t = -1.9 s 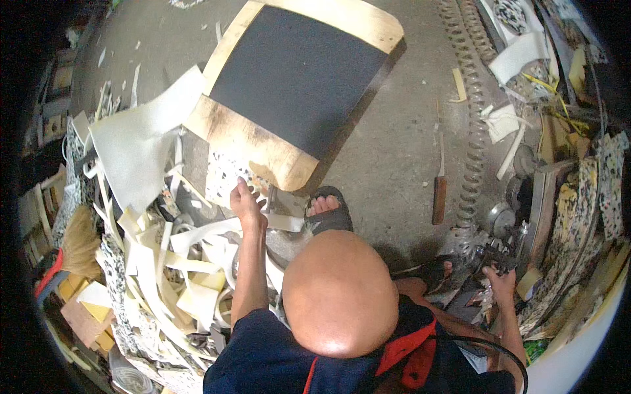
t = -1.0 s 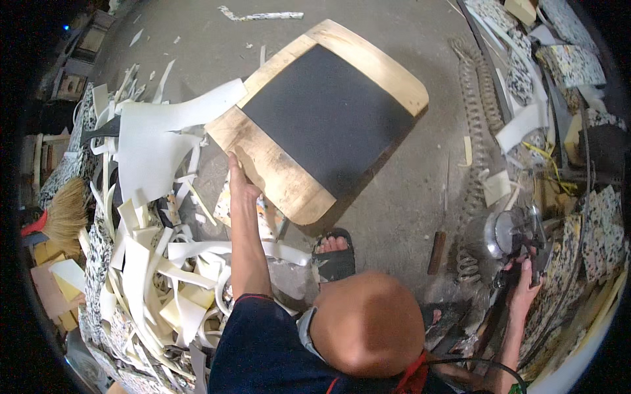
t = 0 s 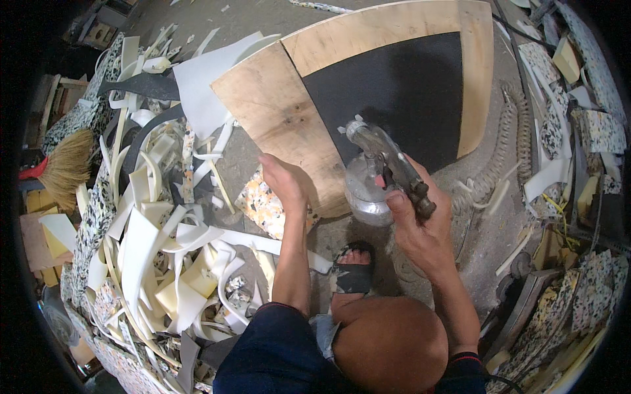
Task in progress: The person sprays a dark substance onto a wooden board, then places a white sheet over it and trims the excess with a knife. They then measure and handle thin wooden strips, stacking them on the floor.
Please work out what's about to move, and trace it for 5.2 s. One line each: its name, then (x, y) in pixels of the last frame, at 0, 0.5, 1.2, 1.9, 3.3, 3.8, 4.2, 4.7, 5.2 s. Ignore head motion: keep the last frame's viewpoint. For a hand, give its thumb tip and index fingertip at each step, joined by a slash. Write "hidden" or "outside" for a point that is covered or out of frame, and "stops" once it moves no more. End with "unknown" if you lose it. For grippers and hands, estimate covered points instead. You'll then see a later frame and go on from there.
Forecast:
wooden board with black centre panel: (365, 103) (364, 104) (371, 103) (382, 97) (396, 102) (393, 100) stops
metal spray gun with canister: (377, 172) (375, 173) (407, 159) (467, 148) (476, 224) (460, 228) (421, 245) (417, 241) (431, 230)
coiled air hose: (501, 153) (500, 155) (503, 153) (511, 146) (503, 178) (498, 182) (490, 185) (493, 177) (497, 176)
left hand: (258, 156)/(284, 155) (258, 158)/(282, 161) (258, 159)/(274, 154) (255, 157)/(256, 151) (255, 68)/(263, 76) (273, 49)/(279, 57) (267, 52)/(281, 57) (268, 59)/(286, 63) (264, 68)/(287, 74)
right hand: (379, 194)/(393, 157) (374, 189)/(383, 165) (421, 168)/(412, 159) (511, 141)/(476, 143) (490, 214)/(478, 224) (470, 223)/(464, 234) (430, 254)/(427, 247) (432, 244)/(421, 246) (452, 241)/(435, 238)

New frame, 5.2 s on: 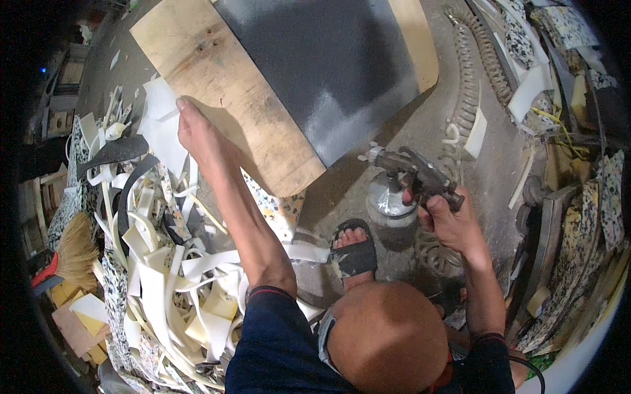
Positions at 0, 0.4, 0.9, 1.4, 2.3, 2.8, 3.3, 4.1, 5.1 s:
wooden board with black centre panel: (296, 69) (295, 64) (301, 56) (293, 58) (297, 64) (297, 69) (297, 72) (295, 77) (298, 63)
metal spray gun with canister: (399, 189) (435, 164) (435, 156) (434, 129) (382, 119) (395, 117) (381, 181) (391, 209) (437, 146)
coiled air hose: (465, 103) (476, 99) (481, 93) (482, 73) (467, 65) (462, 59) (467, 98) (470, 110) (478, 92)
left hand: (178, 102)/(204, 94) (179, 106)/(204, 102) (182, 113)/(207, 110) (186, 120)/(202, 112) (194, 124)/(216, 131) (192, 128)/(215, 131) (186, 128)/(207, 121) (185, 126)/(207, 123) (188, 134)/(208, 127)
right hand: (424, 195)/(411, 196) (447, 162)/(440, 170) (467, 148)/(444, 161) (473, 118)/(447, 133) (408, 119)/(409, 126) (442, 119)/(412, 101) (401, 193)/(394, 186) (403, 227)/(403, 205) (461, 145)/(441, 153)

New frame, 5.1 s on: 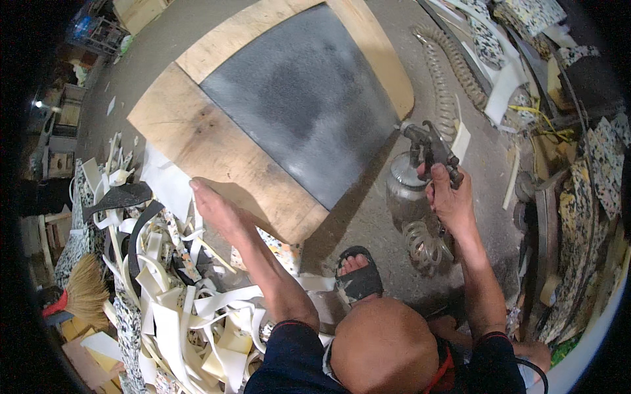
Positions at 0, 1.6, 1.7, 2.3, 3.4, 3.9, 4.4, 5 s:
wooden board with black centre panel: (281, 110) (285, 111) (285, 112) (281, 121) (320, 162) (315, 159) stops
metal spray gun with canister: (414, 167) (439, 203) (437, 200) (419, 224) (512, 185) (380, 138) (335, 113) (376, 134)
coiled air hose: (444, 108) (451, 127) (450, 127) (440, 141) (443, 124) (394, 78) (387, 76) (404, 78)
left hand: (191, 183)/(208, 176) (182, 172)/(194, 167) (181, 171)/(194, 166) (182, 166)/(193, 162) (265, 233)/(277, 227) (283, 236)/(296, 236) (289, 237)/(299, 236) (281, 235)/(290, 232)
right hand: (434, 162)/(421, 172) (445, 184)/(438, 200) (445, 179)/(437, 196) (428, 227)/(428, 229) (528, 191)/(527, 193) (390, 117)/(397, 136) (319, 83)/(343, 102) (379, 100)/(387, 126)

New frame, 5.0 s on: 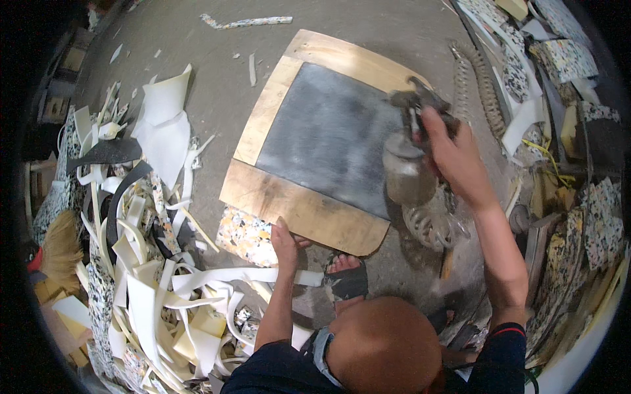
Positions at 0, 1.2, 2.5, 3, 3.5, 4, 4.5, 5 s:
wooden board with black centre panel: (323, 146) (325, 138) (332, 136) stops
metal spray gun with canister: (412, 143) (511, 213) hidden hidden hidden hidden hidden (505, 204)
coiled air hose: (461, 98) (453, 155) (453, 149) stops
left hand: (277, 222)/(286, 219) (280, 217)/(273, 216) unknown
right hand: (425, 111)/(423, 137) (493, 250)/(509, 241) (573, 364)/(579, 353) unknown

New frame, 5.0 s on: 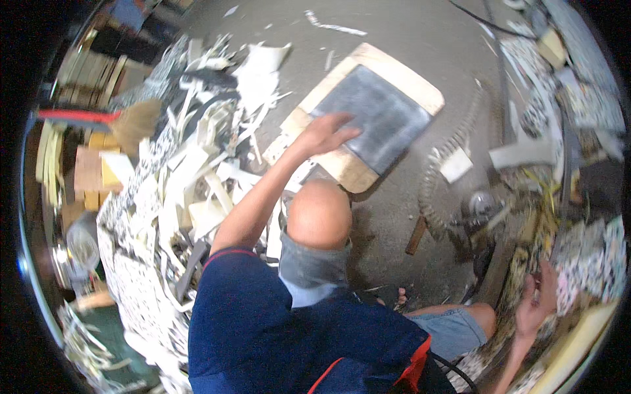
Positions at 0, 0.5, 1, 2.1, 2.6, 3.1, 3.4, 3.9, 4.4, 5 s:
wooden board with black centre panel: (367, 120) (367, 120) (367, 120) (367, 120) (367, 120) (392, 109) (396, 104) (356, 147) (345, 154) (355, 156)
white foam sheet with a slit: (256, 84) (256, 84) (256, 84) (256, 84) (256, 84) (256, 84) (256, 84) (256, 84) (256, 84) (270, 86)
multicoloured speckled foam slab: (279, 153) (279, 153) (279, 153) (279, 153) (279, 153) (279, 153) (279, 153) (285, 141) (297, 134) (297, 134)
left hand: (361, 136)/(353, 120) (309, 295)/(303, 295) (328, 312)/(308, 309) (316, 322)/(300, 315) (327, 328)/(309, 320) (333, 324)/(314, 317) (335, 318)/(315, 311) (330, 230)/(333, 231) (276, 239)/(278, 240) (260, 95)/(252, 101)
right hand: (532, 279)/(542, 262) (403, 189)/(405, 179) (397, 203)/(401, 195) (362, 232)/(367, 228) (302, 152)/(307, 145) (319, 105)/(308, 90) (309, 90)/(310, 79) (287, 183)/(296, 170) (300, 185)/(303, 177) (338, 145)/(341, 141)

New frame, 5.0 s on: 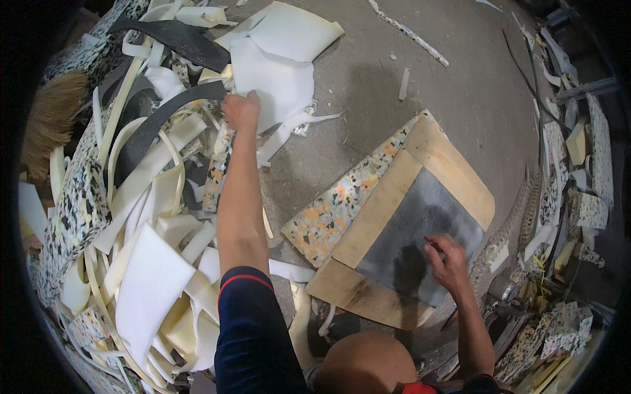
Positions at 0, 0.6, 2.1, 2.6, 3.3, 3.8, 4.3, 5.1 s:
white foam sheet with a slit: (271, 81) (236, 203) (443, 287) (445, 274) (444, 267) (451, 259) (437, 243) (437, 241)
left hand: (251, 94)/(233, 100) (325, 300)/(307, 265) (388, 284)/(395, 272) (381, 262)/(383, 253) (409, 216)/(400, 210) (420, 237)/(419, 234) (406, 215)/(399, 211) (400, 209)/(393, 204)
right hand: (426, 250)/(428, 241) (440, 170)/(403, 152) (482, 286)/(473, 275) (476, 288)/(458, 280) (504, 285)/(485, 268) (505, 289)/(507, 282) (496, 266)/(497, 262) (487, 264)/(487, 259)

